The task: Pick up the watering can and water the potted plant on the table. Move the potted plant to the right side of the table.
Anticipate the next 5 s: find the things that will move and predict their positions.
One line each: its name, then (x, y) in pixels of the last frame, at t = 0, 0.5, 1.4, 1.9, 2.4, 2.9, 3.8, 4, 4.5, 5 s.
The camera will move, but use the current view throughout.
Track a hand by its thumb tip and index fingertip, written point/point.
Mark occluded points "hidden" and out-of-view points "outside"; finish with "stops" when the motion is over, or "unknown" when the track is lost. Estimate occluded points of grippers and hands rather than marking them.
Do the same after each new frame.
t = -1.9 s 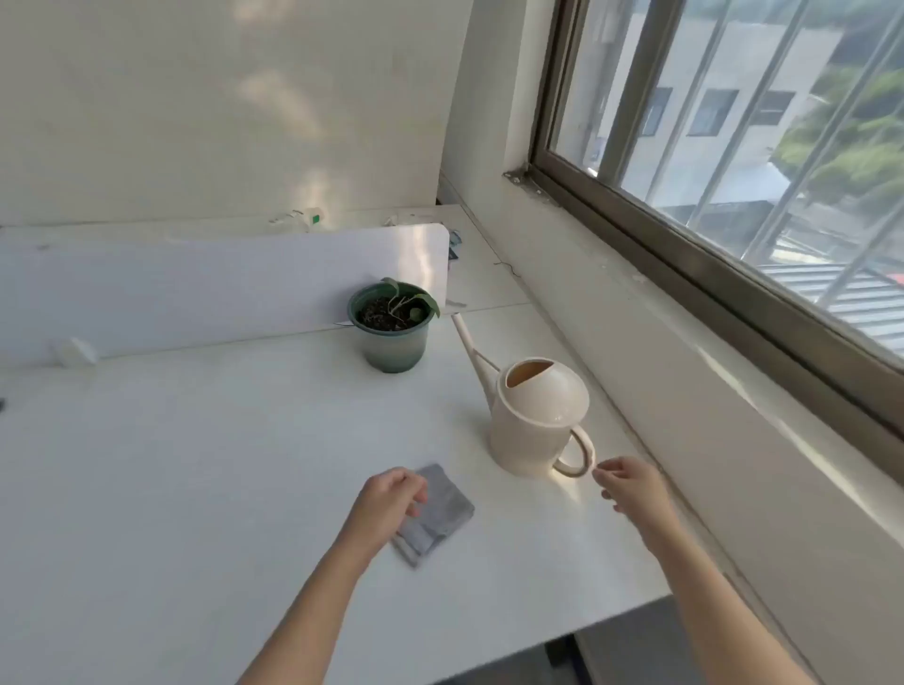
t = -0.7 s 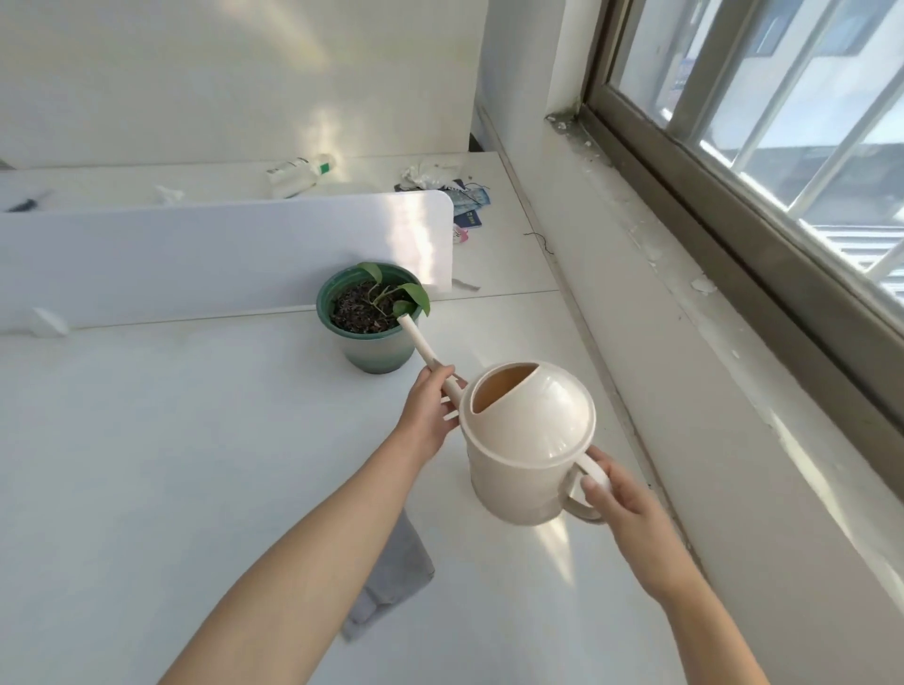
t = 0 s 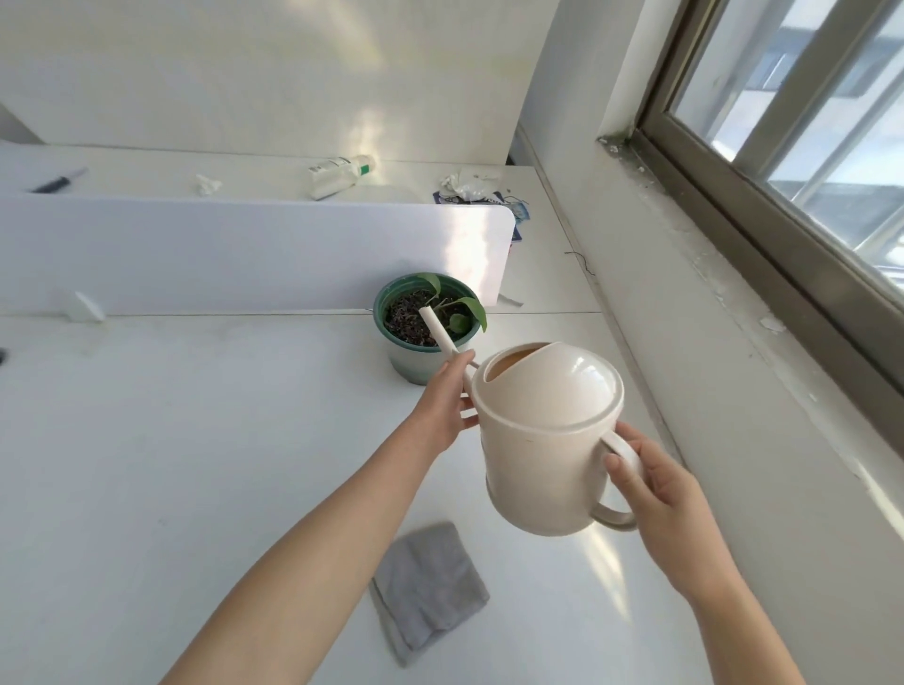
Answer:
cream watering can: (548, 436) (572, 427) (505, 439) (402, 451) (276, 488) (258, 497) stops
left hand: (477, 356)/(482, 365) (504, 345)/(510, 363) (431, 352)/(443, 368) (291, 415)/(301, 417) (137, 474)/(150, 474) (113, 503)/(129, 496) (383, 291)/(384, 300) (382, 311)/(367, 311) (398, 304)/(366, 311) (255, 339)/(271, 319)
right hand: (604, 454)/(589, 446) (628, 446)/(619, 446) (558, 468)/(557, 484) (469, 455)/(474, 460) (345, 472)/(345, 481) (341, 465)/(341, 456) (466, 329)/(461, 311) (468, 310)/(461, 297) (468, 307)/(462, 296) (417, 406)/(404, 398)

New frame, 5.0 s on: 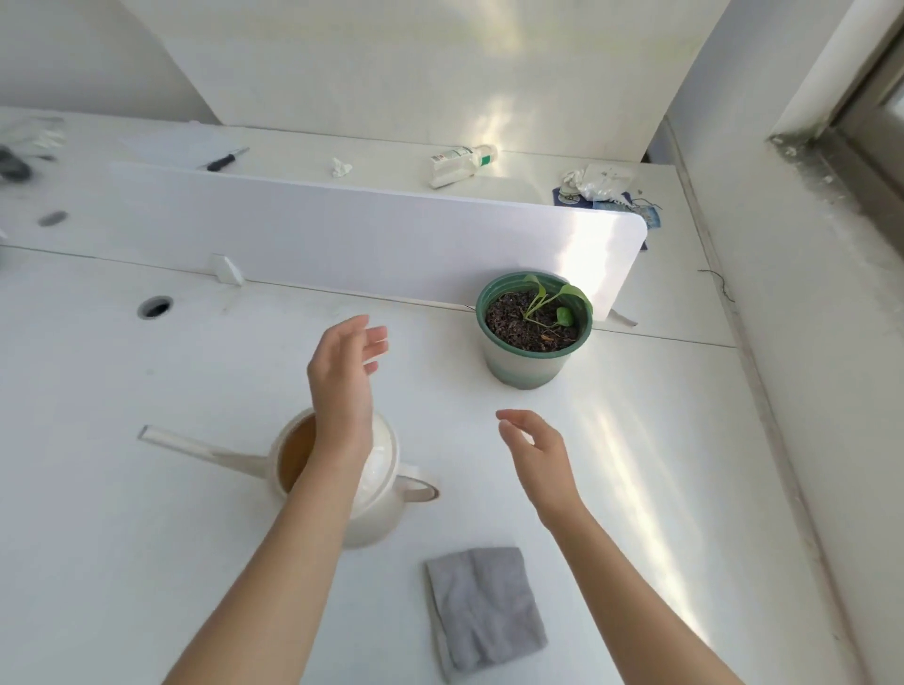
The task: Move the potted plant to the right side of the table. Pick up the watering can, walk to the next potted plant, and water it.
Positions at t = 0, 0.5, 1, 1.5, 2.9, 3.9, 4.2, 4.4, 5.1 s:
cream watering can: (343, 477) (343, 477) (338, 494) (234, 599) outside outside outside outside outside
left hand: (357, 332)/(375, 316) (183, 501)/(180, 481) (226, 442)/(239, 426) (46, 552)/(61, 529) outside outside outside outside outside
right hand: (502, 423)/(491, 411) (423, 500)/(420, 462) (406, 514)/(408, 528) (343, 601)/(343, 623) outside outside outside outside outside

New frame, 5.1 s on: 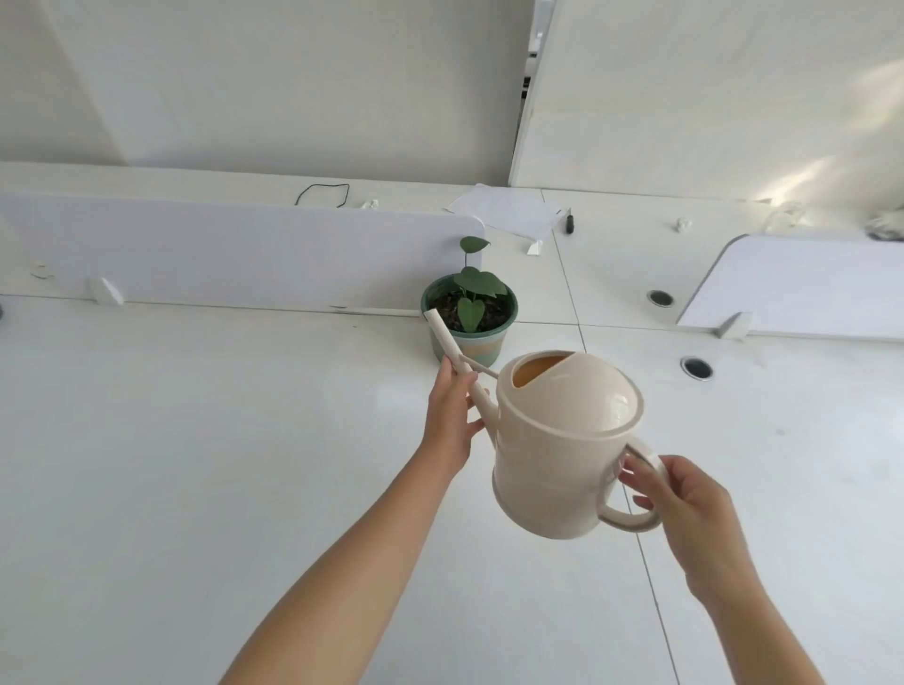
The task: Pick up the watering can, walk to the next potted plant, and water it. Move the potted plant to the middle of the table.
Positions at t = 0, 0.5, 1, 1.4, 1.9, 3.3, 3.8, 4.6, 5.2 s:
cream watering can: (564, 443) (552, 423) (590, 413) (560, 410) (476, 452) (421, 489) stops
left hand: (476, 376)/(482, 363) (482, 355)/(491, 352) (523, 343)/(525, 346) (490, 339)/(498, 338) (373, 386)/(381, 378) (365, 354)/(372, 344) (437, 284)/(427, 294) (436, 299)/(420, 297) (288, 421)/(301, 405)
right hand: (628, 460)/(626, 480) (607, 423)/(602, 447) (639, 409)/(631, 434) (604, 406)/(598, 427) (523, 467)/(521, 482) (510, 386)/(501, 370) (498, 323)/(504, 302) (497, 306)/(504, 295) (517, 453)/(512, 432)

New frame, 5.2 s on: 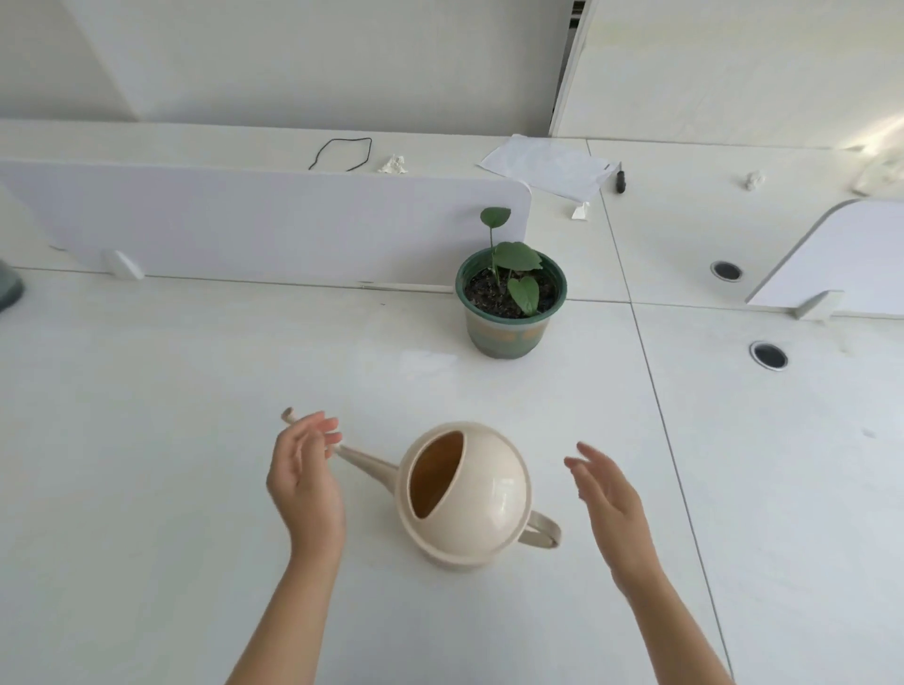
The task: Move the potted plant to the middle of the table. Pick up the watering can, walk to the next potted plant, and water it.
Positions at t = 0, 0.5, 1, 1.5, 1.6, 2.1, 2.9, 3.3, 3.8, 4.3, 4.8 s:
cream watering can: (463, 496) (465, 494) (460, 506) outside outside outside outside outside outside outside outside
left hand: (315, 433)/(330, 416) (338, 444)/(346, 433) (325, 463)/(331, 453) outside outside outside outside outside outside outside outside
right hand: (572, 468)/(566, 442) (544, 534)/(534, 542) (541, 546)/(532, 553) outside outside outside outside outside outside outside outside

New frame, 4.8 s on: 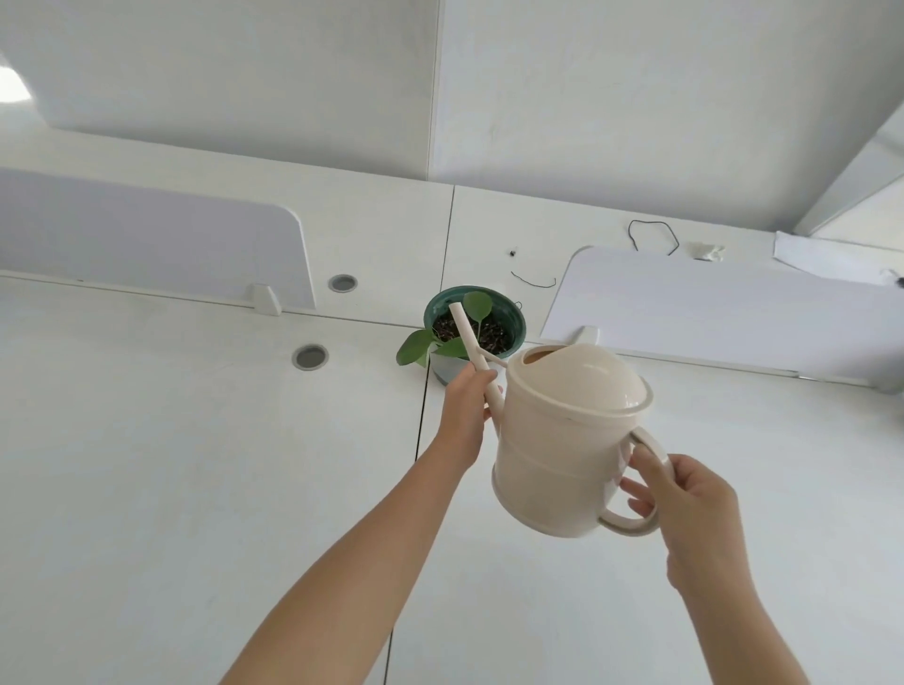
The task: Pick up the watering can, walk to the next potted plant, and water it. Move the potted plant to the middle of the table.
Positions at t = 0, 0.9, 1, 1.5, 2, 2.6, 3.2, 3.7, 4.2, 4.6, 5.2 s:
cream watering can: (568, 439) (623, 430) (626, 441) (575, 467) (619, 503) (622, 454) (590, 501) (455, 531) (416, 578) (409, 588) (409, 588)
left hand: (493, 377)/(502, 372) (554, 363)/(552, 361) (555, 373)/(557, 373) (502, 404)/(506, 398) (546, 423)/(550, 423) (562, 394)/(560, 394) (493, 434)/(500, 427) (335, 501)/(346, 488) (269, 584)/(278, 548) (269, 609)/(272, 576) (389, 369)/(394, 360)
right hand: (634, 447)/(641, 481) (689, 427)/(691, 454) (692, 443)/(695, 469) (639, 486)/(644, 511) (690, 543)/(691, 571) (693, 466)/(696, 498) (652, 547)/(665, 560) (522, 564)/(518, 546) (482, 603)/(480, 590) (491, 602)/(488, 578) (523, 404)/(525, 372)

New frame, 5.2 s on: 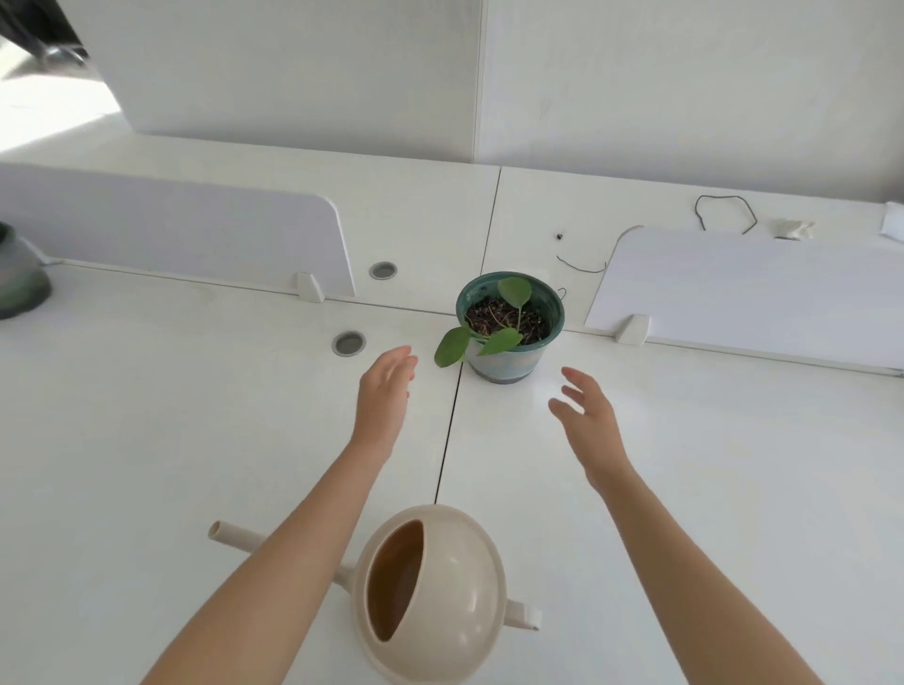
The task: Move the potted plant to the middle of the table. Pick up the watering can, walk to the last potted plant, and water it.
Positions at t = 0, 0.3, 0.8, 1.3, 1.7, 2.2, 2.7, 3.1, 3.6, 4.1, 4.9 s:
cream watering can: (429, 595) (429, 595) (429, 595) (429, 595) (429, 595) (441, 568) (392, 666) outside outside outside outside
left hand: (412, 359)/(418, 349) (438, 302)/(432, 300) (449, 305)/(477, 299) (412, 326)/(397, 318) (248, 553)/(274, 544) (288, 543)/(286, 524) outside outside unknown
right hand: (553, 399)/(557, 364) (553, 339)/(561, 323) (571, 314)/(567, 315) (594, 350)/(578, 357) (555, 559)/(534, 547) (510, 613)/(507, 620) outside outside outside outside outside

